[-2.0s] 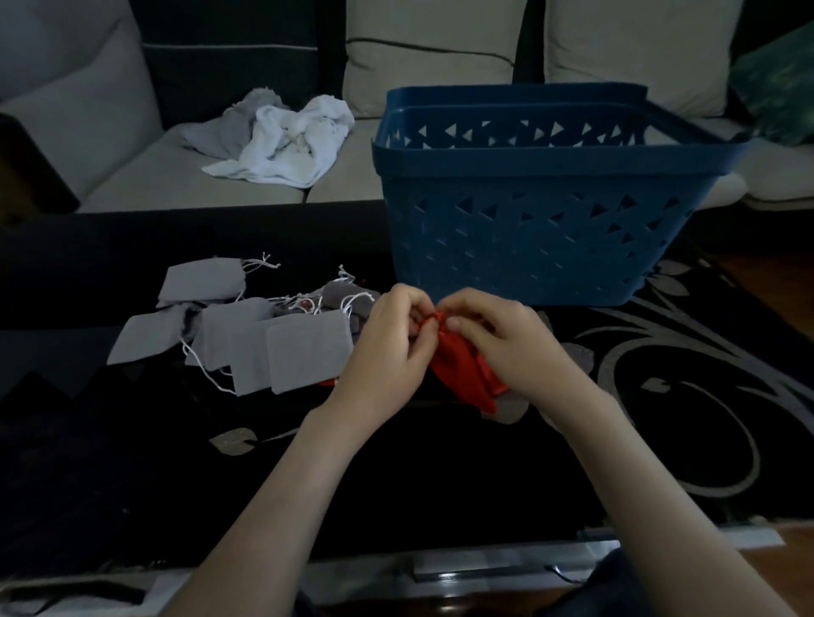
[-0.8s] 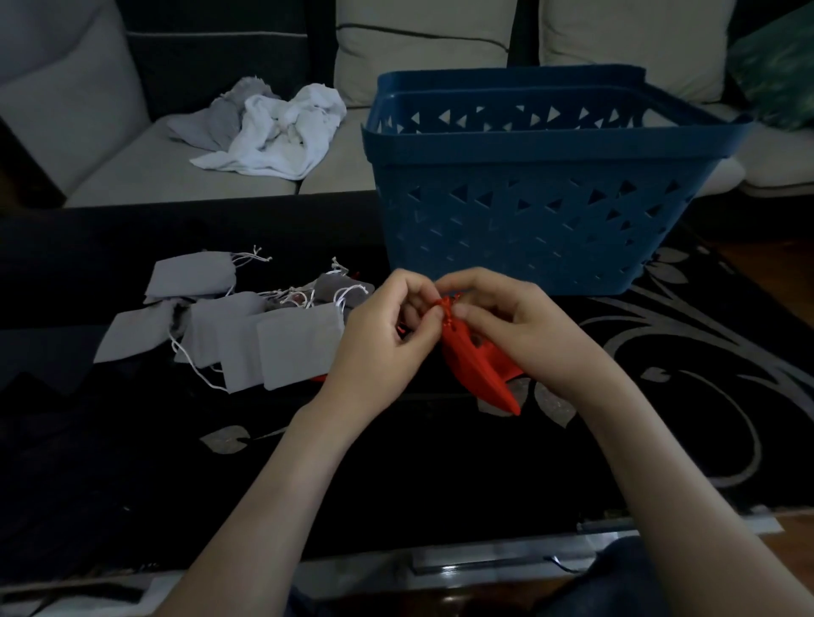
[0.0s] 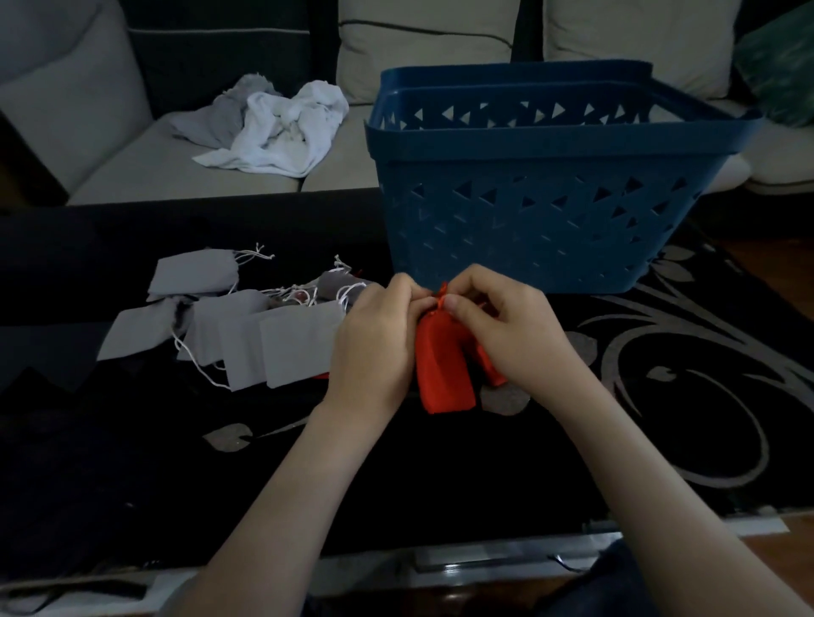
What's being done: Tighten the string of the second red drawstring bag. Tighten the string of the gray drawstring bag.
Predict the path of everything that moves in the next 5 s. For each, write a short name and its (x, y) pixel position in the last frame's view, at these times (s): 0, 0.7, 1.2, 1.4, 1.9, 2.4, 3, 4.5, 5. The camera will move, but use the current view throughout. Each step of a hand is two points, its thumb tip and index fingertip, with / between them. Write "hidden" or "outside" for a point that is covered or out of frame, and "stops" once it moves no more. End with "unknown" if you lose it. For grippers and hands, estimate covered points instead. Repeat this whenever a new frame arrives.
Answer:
red drawstring bag: (444, 361) (444, 347) (478, 343) (459, 358) (498, 364) (498, 359) (539, 362) (558, 338) (558, 338)
gray drawstring bag: (301, 343) (301, 343) (301, 343) (301, 343) (301, 343) (301, 343) (306, 344) (414, 359) (409, 357)
left hand: (432, 294)/(424, 305) (388, 312)/(402, 314) (439, 296)/(439, 325) (442, 290)/(441, 317) (494, 327)/(474, 330) (499, 343)/(469, 355) (381, 325)/(385, 296) (375, 279)/(413, 308) (344, 276)/(364, 302)
right hand: (441, 299)/(442, 308) (451, 291)/(452, 304) (464, 284)/(461, 298) (458, 313)/(460, 290) (506, 351)/(495, 298) (524, 341)/(511, 317) (451, 331)/(431, 292) (450, 309)/(439, 316) (497, 315)/(494, 340)

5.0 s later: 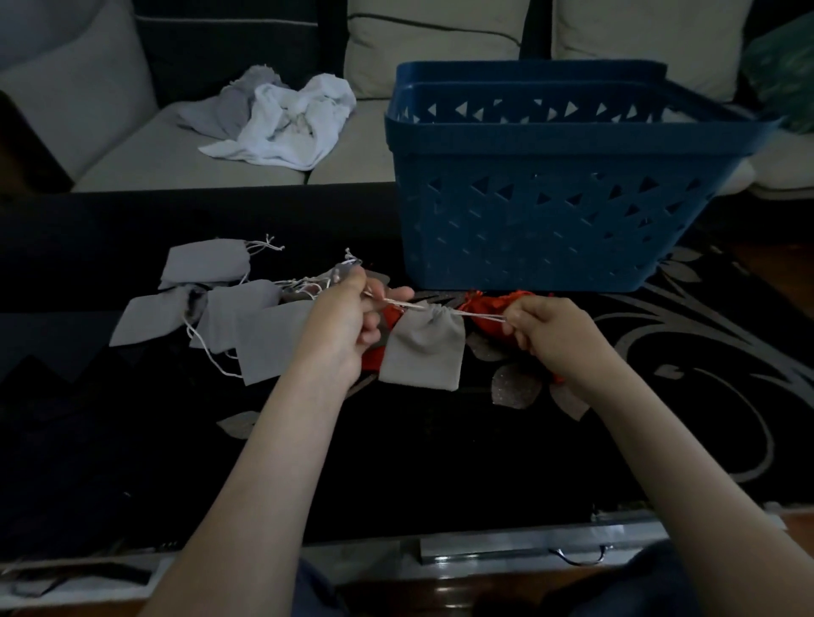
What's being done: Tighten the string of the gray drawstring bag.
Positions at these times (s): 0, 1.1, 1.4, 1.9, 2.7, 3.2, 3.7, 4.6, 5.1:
gray drawstring bag: (425, 349) (466, 405) (465, 417) (486, 411) (446, 377) (433, 376) (427, 358) (457, 342) (433, 366)
left hand: (360, 267)/(381, 293) (477, 323)/(461, 367) (448, 323)/(446, 359) (452, 292)/(465, 356) (438, 296)/(447, 295) (422, 279)/(412, 291) (429, 273)/(433, 277) (417, 267)/(436, 285) (429, 292)/(434, 294)
right hand: (510, 310)/(507, 335) (429, 284)/(424, 276) (427, 287)/(428, 263) (446, 311)/(445, 309) (448, 311)/(441, 301) (443, 292)/(426, 282) (457, 274)/(441, 272) (441, 303)/(436, 302) (432, 302)/(430, 309)

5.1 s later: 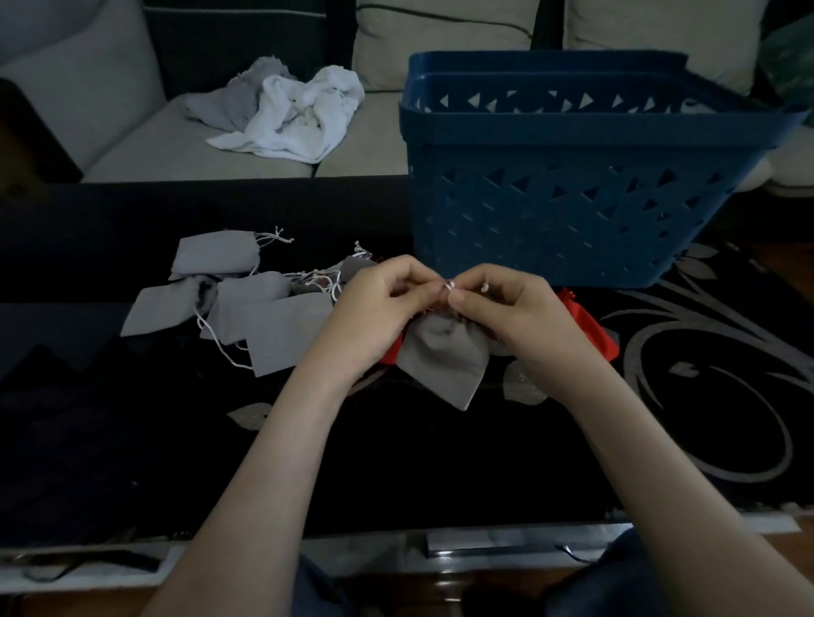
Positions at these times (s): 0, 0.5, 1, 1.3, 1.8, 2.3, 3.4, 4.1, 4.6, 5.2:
gray drawstring bag: (446, 360) (465, 357) (461, 367) (438, 345) (430, 361) (432, 366) (455, 354) (449, 355) (462, 353) (487, 356)
left hand: (441, 286)/(447, 287) (453, 288)/(469, 292) (475, 293)/(477, 298) (440, 264)/(457, 278) (444, 279)/(440, 277) (434, 293)/(447, 302) (464, 283)/(464, 290) (455, 284)/(466, 288) (460, 271)/(477, 274) (482, 299)/(477, 294)
right hand: (444, 296)/(443, 302) (450, 283)/(455, 279) (452, 273)/(449, 269) (447, 278)/(439, 259) (445, 306)/(444, 323) (472, 291)/(495, 323) (464, 283)/(462, 288) (450, 301)/(446, 307) (454, 287)/(459, 303) (472, 294)/(479, 307)

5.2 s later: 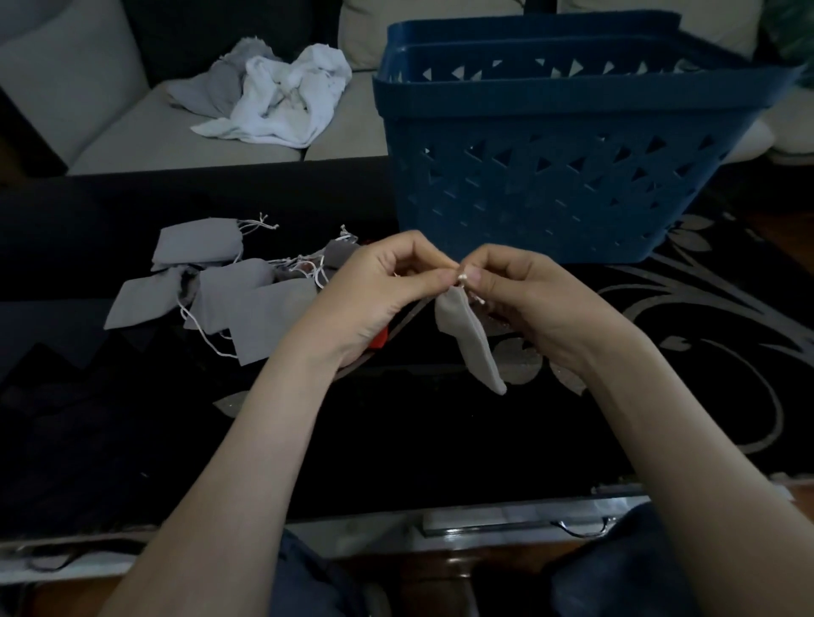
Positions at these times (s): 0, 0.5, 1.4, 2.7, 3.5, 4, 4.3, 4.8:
gray drawstring bag: (469, 336) (422, 348) (430, 323) (438, 324) (429, 313) (492, 304) (512, 323) (482, 323)
left hand: (462, 277)/(458, 273) (440, 288)/(444, 287) (435, 270)/(434, 265) (449, 262)/(450, 268) (407, 267)/(416, 269) (442, 262)/(443, 279) (459, 262)/(448, 274) (439, 295)/(423, 262)
right hand: (453, 273)/(460, 286) (434, 288)/(443, 303) (466, 248)/(443, 262) (453, 270)/(445, 276) (465, 268)/(459, 279) (485, 248)/(477, 259) (488, 302)/(496, 283) (499, 303)/(500, 278)

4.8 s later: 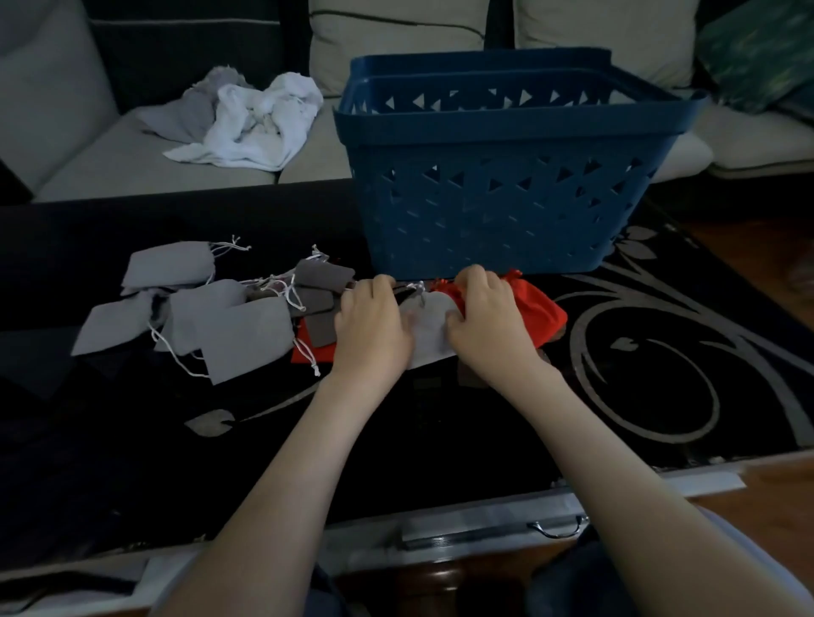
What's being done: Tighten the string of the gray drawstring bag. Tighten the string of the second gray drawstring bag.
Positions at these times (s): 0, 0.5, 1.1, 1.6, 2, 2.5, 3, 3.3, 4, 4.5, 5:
gray drawstring bag: (429, 328) (399, 333) stops
gray drawstring bag: (247, 338) (242, 332) (260, 321) (356, 325) (448, 337) (409, 309) (400, 333) (393, 366) (394, 354) (392, 335) (377, 350)
left hand: (403, 307)/(388, 277) (293, 340)/(274, 321) (262, 289)/(251, 312) (333, 281)/(358, 272) (425, 329)/(434, 303) (374, 265)/(397, 262) (353, 292)/(366, 277) (437, 277)/(435, 309) (391, 264)/(400, 304) (384, 283)/(387, 278) (388, 265)/(391, 257)
right hand: (460, 312)/(460, 289) (331, 348)/(329, 317) (302, 291)/(303, 268) (408, 253)/(375, 263) (455, 268)/(444, 278) (467, 260)/(447, 269) (456, 251)/(439, 271) (399, 294)/(384, 295) (396, 277)/(389, 279) (409, 276)/(402, 259) (401, 271)/(388, 274)

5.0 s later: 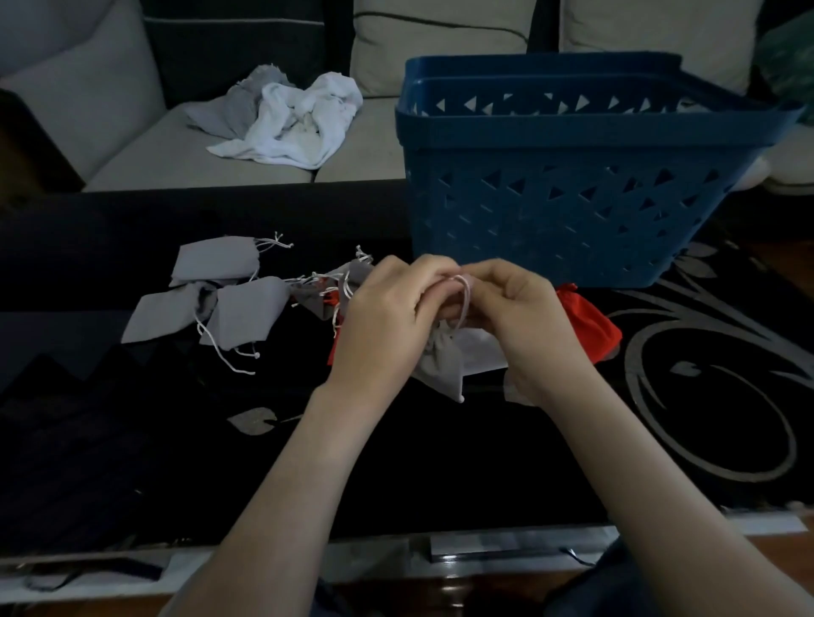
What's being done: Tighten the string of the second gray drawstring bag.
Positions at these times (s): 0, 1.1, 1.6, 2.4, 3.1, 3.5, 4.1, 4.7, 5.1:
gray drawstring bag: (440, 363) (469, 337) (456, 338) (458, 353) (437, 328) (428, 344) (439, 329) (450, 321) (450, 326)
left hand: (450, 274)/(451, 265) (434, 266)/(448, 292) (446, 268)/(449, 277) (468, 294)/(464, 313) (440, 258)/(451, 268) (446, 281)/(449, 287) (445, 279)/(460, 288) (454, 271)/(455, 296) (452, 275)/(462, 294)
right hand: (459, 280)/(445, 282) (456, 307)/(451, 312) (453, 271)/(453, 279) (455, 275)/(453, 273) (461, 275)/(459, 316) (482, 288)/(493, 321) (457, 294)/(450, 261) (467, 280)/(465, 287) (462, 283)/(460, 284)

